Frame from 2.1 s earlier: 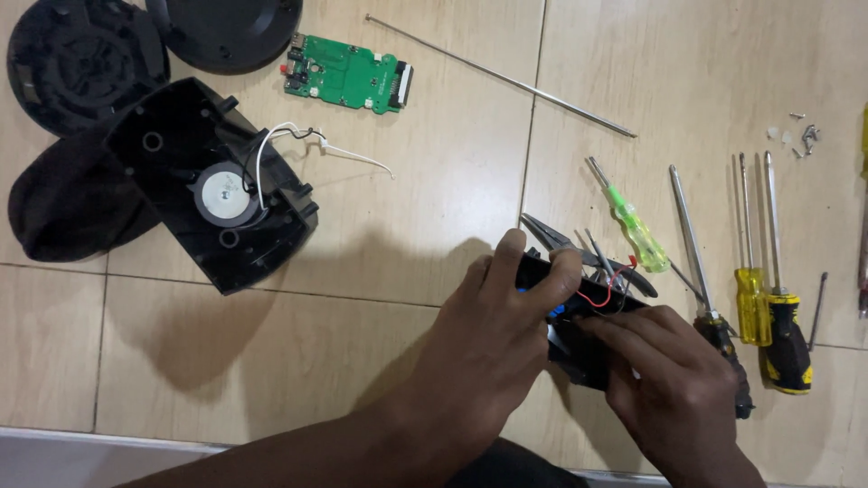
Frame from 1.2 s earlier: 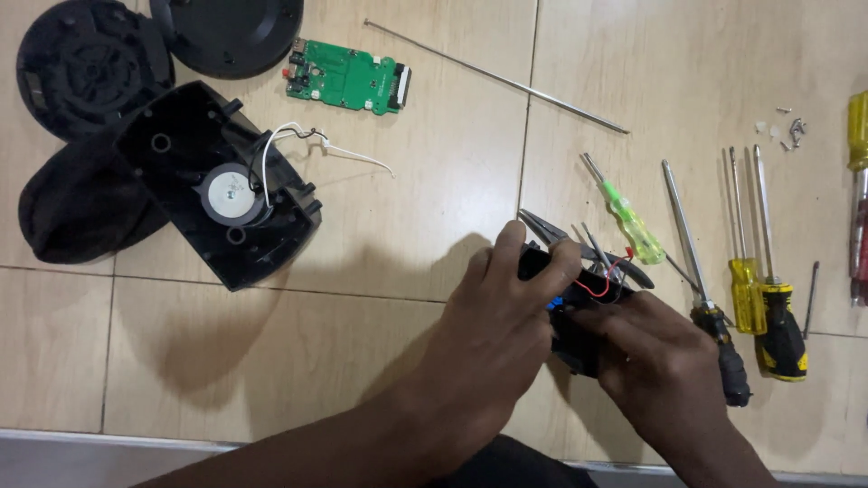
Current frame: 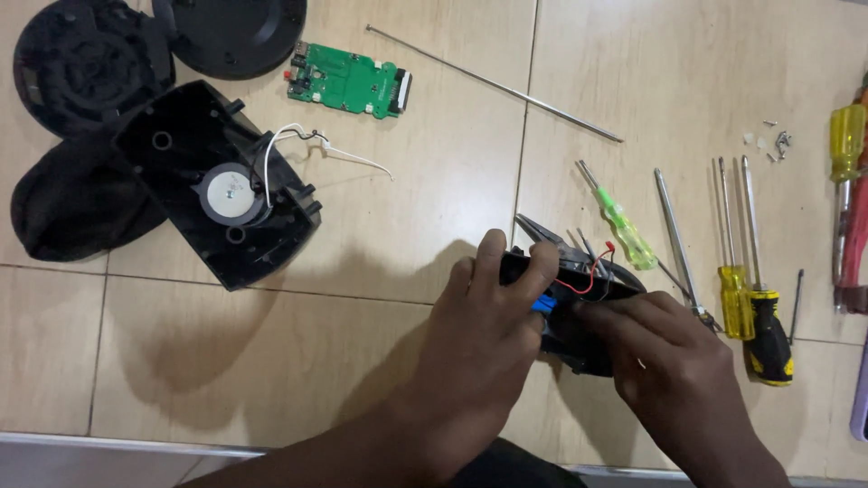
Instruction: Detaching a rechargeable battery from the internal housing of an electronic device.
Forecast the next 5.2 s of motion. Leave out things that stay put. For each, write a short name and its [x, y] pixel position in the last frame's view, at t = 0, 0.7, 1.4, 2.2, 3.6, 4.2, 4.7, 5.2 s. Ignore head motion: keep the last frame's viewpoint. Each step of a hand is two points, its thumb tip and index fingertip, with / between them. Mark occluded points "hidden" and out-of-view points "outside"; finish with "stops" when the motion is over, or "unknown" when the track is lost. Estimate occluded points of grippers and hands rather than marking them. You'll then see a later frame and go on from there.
black plastic housing half with blue battery: [567, 314] [563, 316] [568, 311] [555, 317] stops
left hand: [514, 330]/[519, 334] [496, 328]/[518, 311] [508, 313]/[532, 286] [508, 348]/[513, 335] [503, 337]/[514, 341] [500, 346]/[508, 351] stops
right hand: [616, 331]/[582, 311] [615, 337]/[581, 315] [607, 334]/[579, 324] [624, 354]/[580, 321] [603, 332]/[576, 321] [602, 343]/[571, 324] [587, 340]/[595, 343] [556, 347]/[566, 343]

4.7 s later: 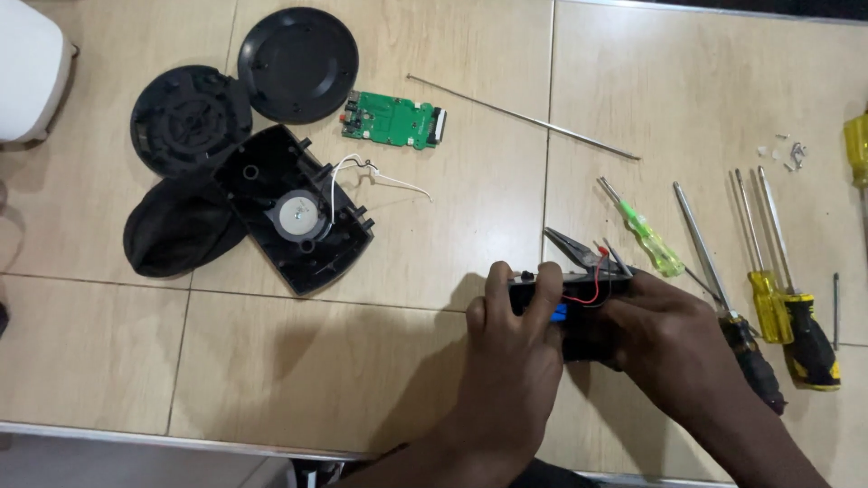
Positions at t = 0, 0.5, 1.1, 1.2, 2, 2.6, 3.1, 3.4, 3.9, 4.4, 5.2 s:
black plastic housing half with blue battery: [578, 317] [576, 319] [587, 321] [588, 319] [577, 318] [580, 321] [565, 330] [560, 334] [559, 334] [553, 337] [568, 307]
left hand: [533, 343]/[546, 349] [537, 345]/[543, 349] [537, 331]/[549, 330] [538, 332]/[549, 331] [536, 336]/[546, 310] [533, 354]/[551, 339] [543, 389]/[522, 311] [537, 390]/[523, 324] [545, 395]/[527, 340] [517, 438]/[493, 330] [537, 339]/[548, 297]
right hand: [615, 343]/[621, 344] [584, 346]/[593, 341] [636, 328]/[610, 318] [634, 326]/[608, 316] [637, 335]/[599, 328] [627, 354]/[594, 338] [623, 344]/[587, 331] [593, 352]/[562, 339] [578, 347]/[553, 334] [631, 377]/[628, 369] [593, 316]/[583, 304]

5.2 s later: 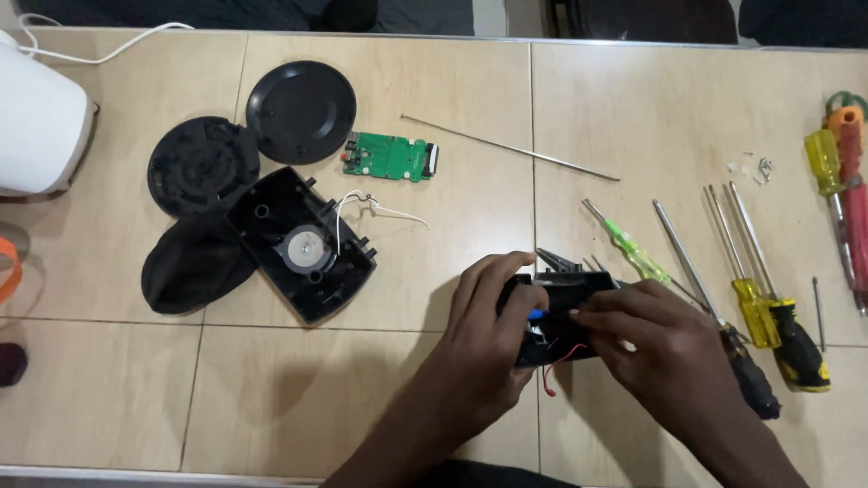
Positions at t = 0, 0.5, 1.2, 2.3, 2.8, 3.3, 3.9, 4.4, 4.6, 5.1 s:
black plastic housing half with blue battery: [559, 319] [559, 327] [560, 324] [554, 326] [551, 322] [553, 323] [558, 324] [556, 323] [548, 321] [566, 340]
left hand: [533, 351]/[540, 310] [555, 363]/[540, 293] [540, 367]/[520, 343] [519, 351]/[508, 352] [522, 368]/[511, 335] [525, 365]/[513, 337] [527, 375]/[516, 341] [523, 366]/[514, 352] [523, 360]/[507, 340] [537, 387]/[527, 343]
right hand: [586, 327]/[574, 316] [592, 327]/[587, 321] [592, 328]/[583, 320] [585, 327]/[579, 325] [584, 322]/[573, 324] [585, 325]/[577, 320] [581, 325]/[579, 318] [580, 320]/[576, 313] [579, 319]/[576, 312] [613, 337]/[595, 328]

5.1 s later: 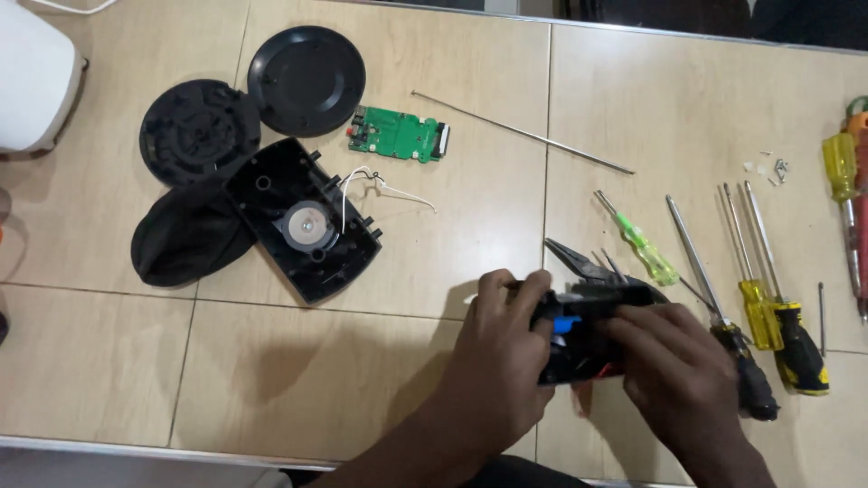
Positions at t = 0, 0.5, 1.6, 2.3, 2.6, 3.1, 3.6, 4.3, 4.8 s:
black plastic housing half with blue battery: [580, 335] [586, 330] [569, 312] [561, 310] [567, 318] [565, 317] [573, 309] stops
thin flat metal blade: hidden [664, 318] hidden [682, 389] stops
left hand: [547, 381]/[540, 337] [547, 387]/[545, 334] [549, 360]/[557, 335] [532, 353]/[544, 338] [532, 353]/[546, 318] [543, 359]/[553, 317] [549, 357]/[553, 344] [548, 353]/[556, 324] [558, 345]/[558, 337]
right hand: [629, 334]/[612, 325] [691, 328]/[690, 317] [573, 360]/[546, 294] [576, 365]/[542, 298] [575, 366]/[552, 302] [578, 365]/[551, 300] [580, 361]/[551, 303] [589, 349]/[560, 315] [577, 362]/[566, 325]

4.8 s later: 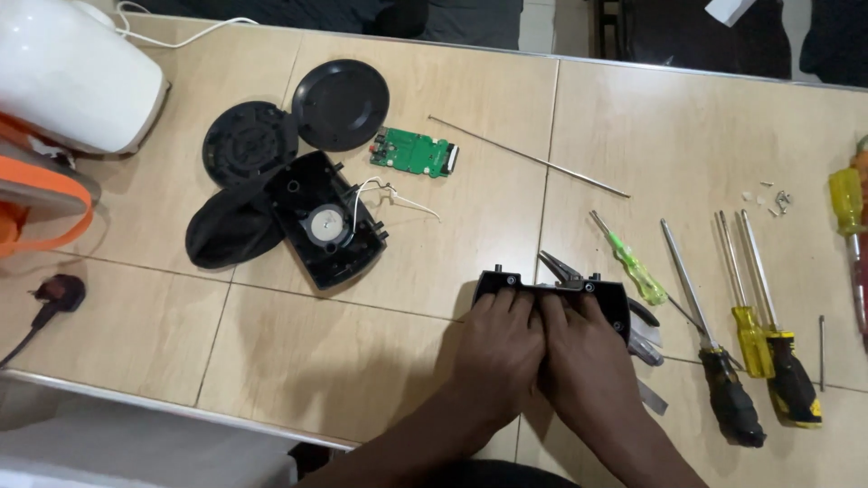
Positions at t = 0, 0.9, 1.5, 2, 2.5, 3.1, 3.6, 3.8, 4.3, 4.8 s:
left hand: [535, 344]/[535, 337] [537, 338]/[540, 337] [533, 310]/[539, 333] [532, 319]/[537, 326] [533, 335]/[534, 337] [531, 315]/[539, 331] [527, 312]/[531, 329] [532, 324]/[531, 329] [536, 335]/[531, 341] [533, 336]/[536, 328]
right hand: [555, 365]/[545, 328] [559, 371]/[549, 301] [554, 377]/[546, 313] [555, 363]/[545, 310] [555, 358]/[548, 305] [567, 371]/[551, 316] [556, 357]/[544, 317] [554, 351]/[543, 319] [554, 357]/[543, 316] [560, 357]/[537, 307]

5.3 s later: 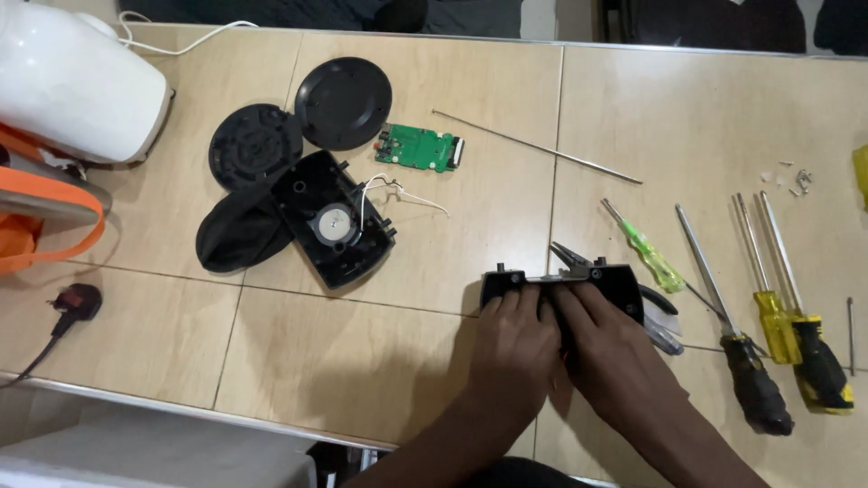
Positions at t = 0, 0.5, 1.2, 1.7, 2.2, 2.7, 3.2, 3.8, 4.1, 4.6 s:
black plastic housing half with blue battery: [562, 304] [559, 300] [561, 296] [561, 291] [561, 293] [563, 291] [561, 291] [573, 292] stops
left hand: [540, 320]/[545, 326] [527, 326]/[535, 321] [533, 327]/[539, 320] [545, 337]/[549, 305] [564, 343]/[549, 307] [542, 290]/[547, 301] [555, 314]/[554, 287] [547, 297]/[557, 303] [557, 320]/[555, 310] [552, 292]/[557, 306]
right hand: [568, 337]/[548, 286] [565, 334]/[551, 308] [575, 330]/[559, 322] [569, 347]/[561, 325] [575, 353]/[567, 312] [574, 341]/[562, 299] [574, 321]/[566, 298] [583, 339]/[566, 280] [578, 347]/[568, 290] [588, 354]/[572, 294]

